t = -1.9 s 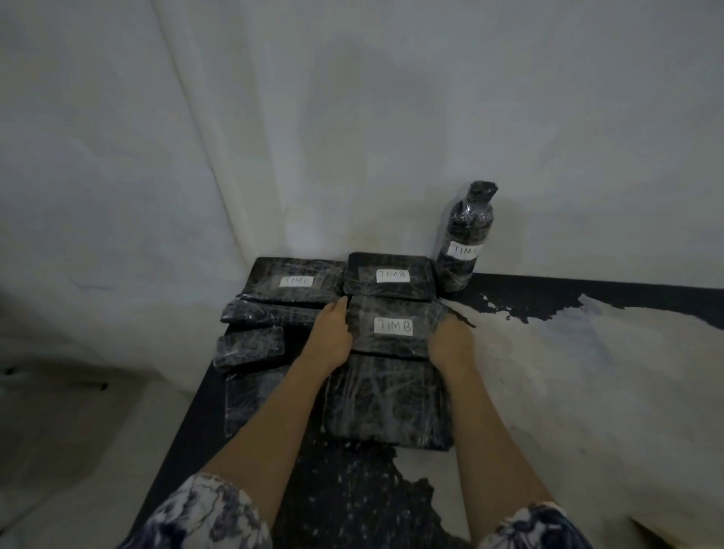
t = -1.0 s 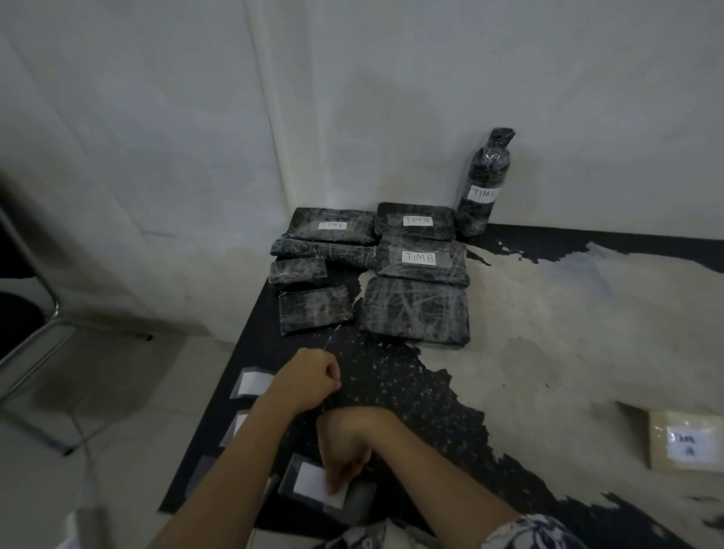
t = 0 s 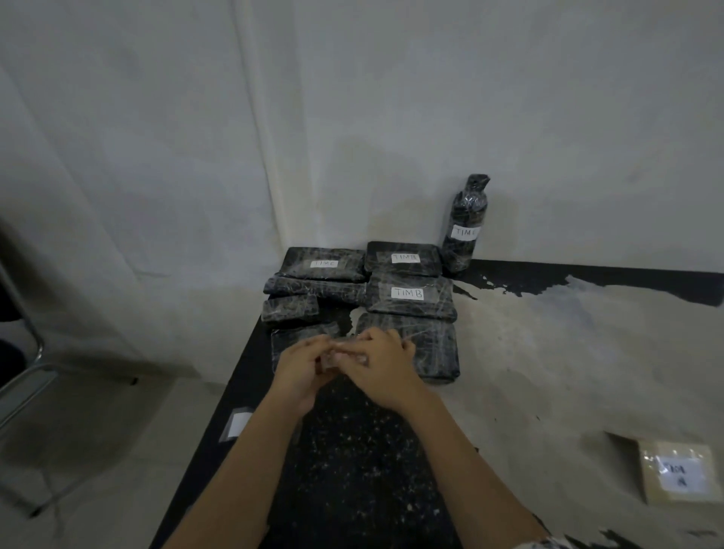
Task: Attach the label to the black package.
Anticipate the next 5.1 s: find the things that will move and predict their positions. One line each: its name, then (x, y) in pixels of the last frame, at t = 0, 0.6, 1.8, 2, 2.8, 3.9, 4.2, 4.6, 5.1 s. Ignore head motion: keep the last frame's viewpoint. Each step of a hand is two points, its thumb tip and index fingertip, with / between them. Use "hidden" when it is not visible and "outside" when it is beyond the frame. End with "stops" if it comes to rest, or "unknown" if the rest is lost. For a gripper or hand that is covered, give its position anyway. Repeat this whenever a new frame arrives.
white TIM B label on clear tape: (343, 355) (357, 365) (383, 357) (392, 343) (344, 303) (292, 296) stops
left hand: (334, 342)/(339, 340) (350, 342)/(355, 344) (371, 318)/(370, 321) (374, 305)/(375, 309) (308, 296)/(307, 306) (241, 293)/(243, 301) (284, 303)/(272, 290) (286, 307)/(278, 297) (289, 313)/(275, 291)
right hand: (335, 351)/(332, 346) (357, 356)/(370, 323) (392, 371)/(389, 371) (403, 362)/(400, 362) (375, 300)/(371, 299) (329, 285)/(324, 282) (301, 292)/(299, 295) (303, 303)/(315, 297) (296, 309)/(305, 290)

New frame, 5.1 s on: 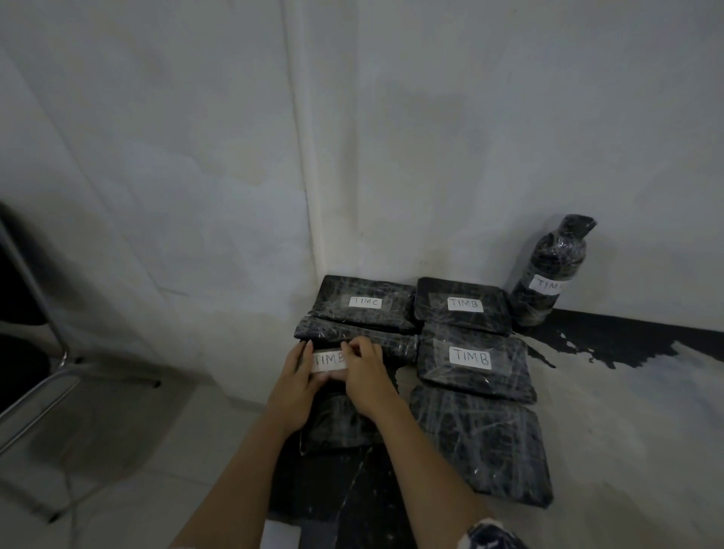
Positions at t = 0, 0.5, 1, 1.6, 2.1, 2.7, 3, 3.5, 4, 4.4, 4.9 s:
white TIM A label on clear tape: (281, 535) (281, 535) (281, 535) (281, 535) (305, 507) (332, 406) (343, 408) (364, 423) (370, 394) (349, 402) (350, 419)
left hand: (324, 370)/(307, 338) (316, 370)/(285, 348) (320, 371)/(290, 368) (285, 442)/(279, 458) (286, 424)/(285, 452) (334, 405)/(343, 402) (321, 381)/(333, 384) (374, 384)/(369, 382) (343, 402)/(342, 398) (321, 404)/(322, 402) (322, 410)/(318, 411)
right hand: (332, 366)/(343, 340) (347, 363)/(354, 350) (342, 360)/(354, 372) (284, 536)/(296, 486) (322, 488)/(309, 494) (335, 418)/(340, 415) (356, 419)/(364, 407) (378, 387)/(364, 379) (389, 380)/(388, 384) (379, 386)/(368, 394) (384, 410)/(385, 410)

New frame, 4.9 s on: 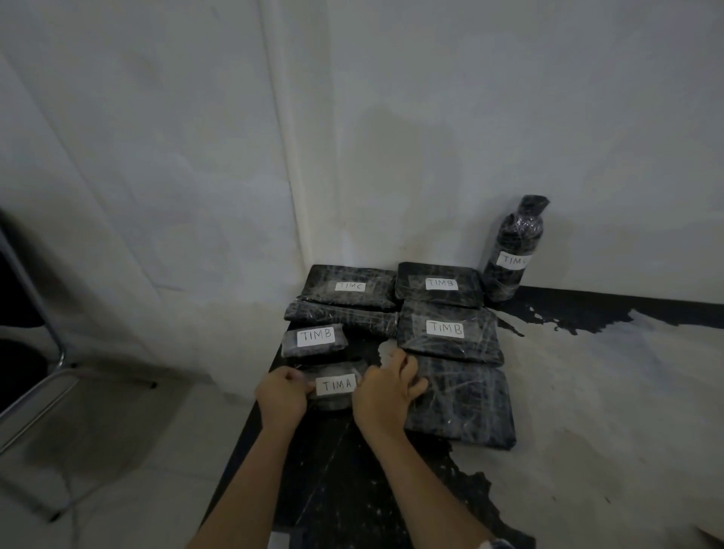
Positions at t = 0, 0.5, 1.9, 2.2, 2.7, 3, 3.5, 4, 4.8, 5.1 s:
white TIM A label on clear tape: (279, 541) (279, 541) (279, 541) (279, 541) (279, 541) (279, 541) (279, 541) (282, 490) (339, 376) (358, 360)
left hand: (311, 380)/(307, 380) (274, 384)/(270, 377) (307, 382)/(290, 372) (321, 376)/(288, 375) (306, 382)/(288, 371) (314, 389)/(286, 375) (266, 418)/(273, 407) (278, 413)/(286, 421) (330, 363)/(340, 364) (351, 370)/(355, 362)
right hand: (367, 377)/(368, 379) (369, 369)/(369, 357) (358, 387)/(366, 377) (343, 376)/(363, 381) (360, 384)/(375, 364) (362, 393)/(368, 378) (266, 515)/(278, 494) (285, 490)/(286, 481) (348, 380)/(349, 378) (359, 377)/(359, 382)

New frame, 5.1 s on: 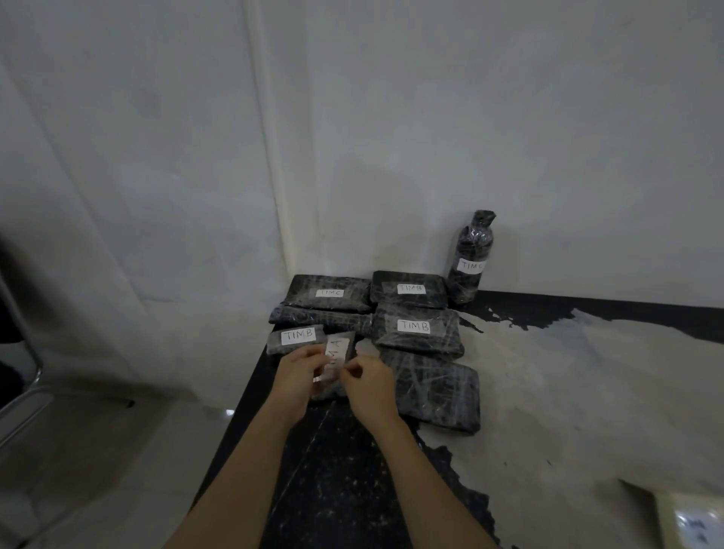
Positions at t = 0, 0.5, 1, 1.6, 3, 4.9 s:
white TIM A label on clear tape: (336, 350) (372, 359) (412, 367) (392, 374) (386, 377) (387, 379)
left hand: (330, 359)/(334, 351) (360, 368)/(367, 353) (403, 367)/(394, 354) (375, 365)/(374, 372) (384, 369)/(350, 372) (245, 476)/(244, 475)
right hand: (337, 364)/(337, 369) (376, 360)/(373, 362) (436, 365)/(426, 373) (412, 376)/(411, 378) (403, 365)/(451, 367) outside/(248, 516)

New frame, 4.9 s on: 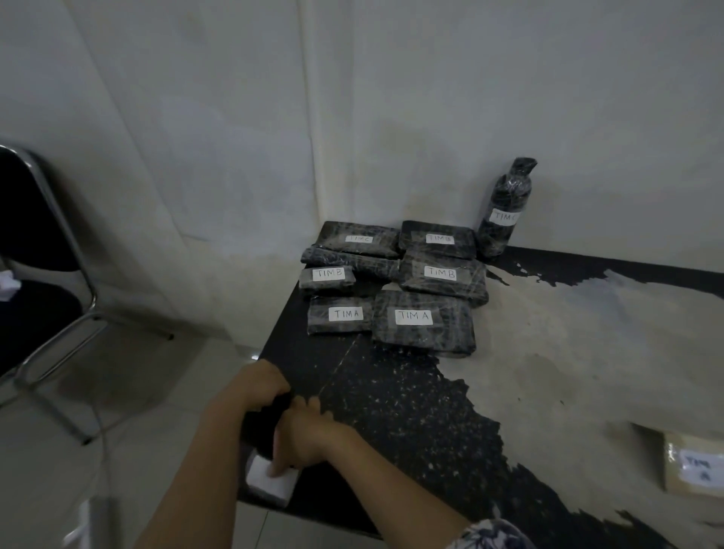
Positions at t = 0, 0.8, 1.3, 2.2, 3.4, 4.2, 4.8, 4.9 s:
white TIM A label on clear tape: (271, 478) (347, 309) (368, 304) (361, 246) (348, 253) stops
left hand: (280, 386)/(278, 386) (352, 313)/(362, 318) (363, 297)/(370, 297) (344, 242)/(342, 241) (331, 248)/(326, 254) (326, 248)/(328, 240) (346, 256)/(346, 250) (347, 257)/(347, 252)
right hand: (263, 472)/(281, 419) (337, 326)/(337, 329) (376, 298)/(388, 305) (386, 250)/(388, 238) (366, 236)/(377, 249) (371, 253)/(377, 245) (376, 255)/(377, 254) (360, 245)/(364, 248)

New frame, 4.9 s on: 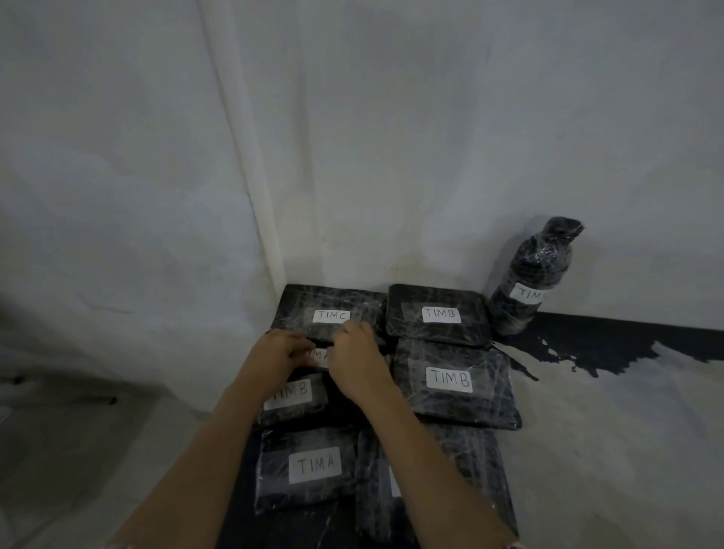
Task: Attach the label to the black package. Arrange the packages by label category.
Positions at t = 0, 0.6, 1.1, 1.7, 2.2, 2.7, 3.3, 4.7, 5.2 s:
white TIM B label on clear tape: (288, 394) (288, 394) (288, 394) (288, 394) (288, 394) (288, 394) (288, 394) (269, 344) (482, 406)
white TIM A label on clear tape: (315, 465) (315, 465) (315, 465) (315, 465) (315, 465) (315, 465) (315, 465) (343, 419) (648, 462)
white TIM A label on clear tape: (317, 357) (315, 358) (314, 359) (314, 360) (313, 360) (313, 361) (312, 364) hidden (344, 407)
small black wrapped package: (292, 400) (292, 400) (292, 400) (292, 400) (292, 400) (292, 400) (292, 400) (263, 352) (474, 414)
medium flat black wrapped package: (307, 469) (307, 469) (307, 469) (307, 469) (307, 469) (307, 469) (307, 469) (335, 416) (650, 464)
long narrow black wrapped package: (319, 359) (320, 359) (319, 359) (319, 359) (320, 358) (320, 358) (320, 356) (281, 343) (281, 343)
left hand: (314, 355)/(314, 343) (300, 367)/(303, 340) (299, 365)/(295, 343) (287, 371)/(283, 341) (293, 365)/(283, 338) (289, 363)/(278, 333) (249, 357)/(243, 347) (254, 352)/(220, 340) (462, 408)/(424, 378)
right hand: (332, 343)/(338, 340) (339, 373)/(346, 351) (324, 359)/(355, 353) (347, 346)/(355, 354) (338, 365)/(353, 356) (357, 371)/(361, 356) (352, 388)/(347, 348) (358, 410)/(362, 397) (671, 467)/(685, 460)

